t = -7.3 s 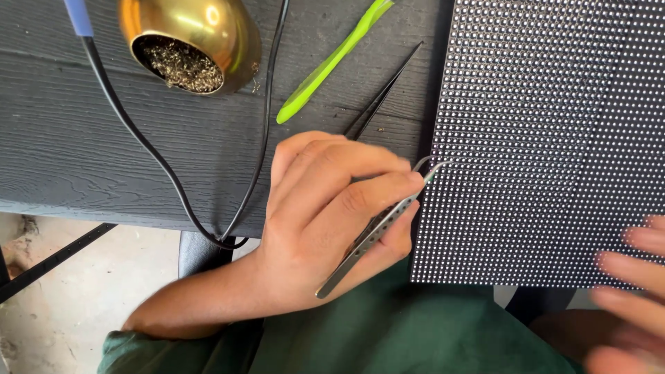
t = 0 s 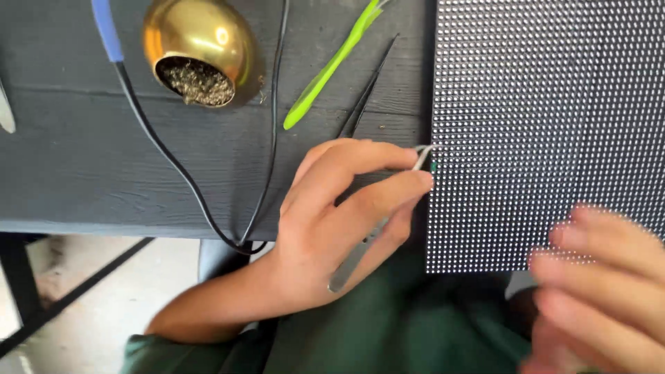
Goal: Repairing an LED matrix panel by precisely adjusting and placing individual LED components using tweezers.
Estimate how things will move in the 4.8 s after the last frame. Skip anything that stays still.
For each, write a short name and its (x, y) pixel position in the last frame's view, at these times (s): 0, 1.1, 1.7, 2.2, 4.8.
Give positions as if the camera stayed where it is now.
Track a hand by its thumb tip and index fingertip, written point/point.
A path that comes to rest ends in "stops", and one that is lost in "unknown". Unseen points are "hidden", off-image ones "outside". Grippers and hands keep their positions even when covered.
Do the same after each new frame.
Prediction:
silver curved tweezers with holes: (376, 226) (367, 75) stops
black angled tweezers: (368, 90) (368, 90) (383, 113) (291, 56) hidden
LED matrix panel: (551, 130) outside outside outside outside
left hand: (412, 190)/(420, 181) (410, 157)/(421, 117) (412, 151)/(424, 104) (364, 146)/(402, 94) (559, 290)/(609, 242)
right hand: outside/(557, 304) (526, 304)/(554, 246) (514, 298)/(547, 237) (525, 301)/(559, 239) (598, 323)/(599, 306)

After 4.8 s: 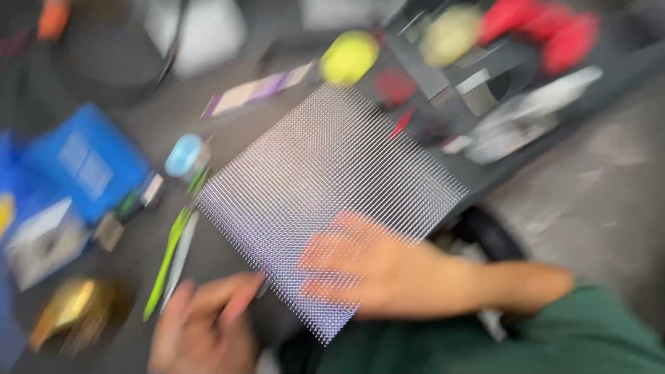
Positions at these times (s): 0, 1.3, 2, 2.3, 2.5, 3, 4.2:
LED matrix panel: (330, 206) (302, 207) (312, 214) (312, 217) (309, 219) (307, 219) (299, 227)
left hand: (245, 304)/(178, 287) (261, 261)/(230, 249) (264, 269)/(265, 234) (264, 271)/(255, 250) (259, 275)/(239, 268) (249, 281)/(232, 279) (243, 274)/(219, 275)
right hand: (343, 296)/(310, 291) (307, 299)/(279, 271) (313, 280)/(287, 268) (312, 282)/(285, 269) (312, 291)/(282, 273) (309, 292)/(282, 274) (303, 306)/(278, 275)

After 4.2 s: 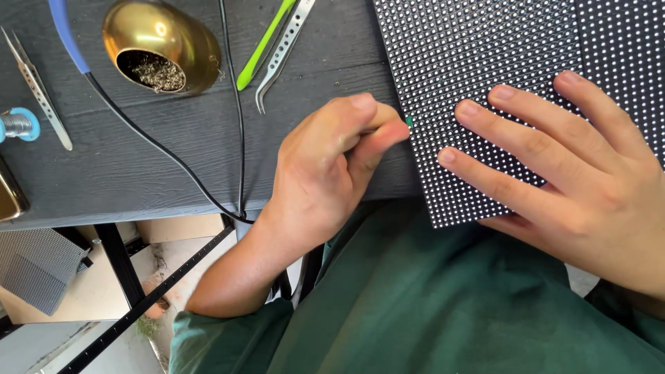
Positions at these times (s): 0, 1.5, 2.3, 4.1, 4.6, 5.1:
silver curved tweezers with holes: (284, 49) (284, 49) (284, 49) hidden hidden (456, 236)
LED matrix panel: (540, 88) (536, 83) (570, 74) outside hidden outside
left hand: (392, 126)/(371, 113) (407, 147)/(387, 134) (387, 142)/(352, 102) unknown
right hand: (463, 216)/(444, 152) (449, 220)/(438, 161) (465, 208)/(443, 170) outside outside outside/(627, 301)

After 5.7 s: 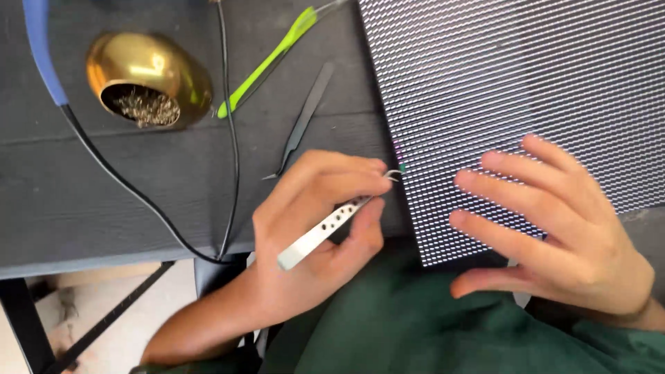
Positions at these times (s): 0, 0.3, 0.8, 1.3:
silver curved tweezers with holes: (335, 220) (345, 205) (361, 189) (361, 202)
LED matrix panel: (530, 109) (501, 118) (478, 129) (471, 134)
left hand: (374, 195)/(384, 183) (375, 183)/(380, 171) (370, 171)/(386, 159) (372, 175)/(388, 164)
right hand: (451, 294)/(455, 217) (446, 260)/(433, 193) (442, 246)/(425, 189) (437, 248)/(428, 189)

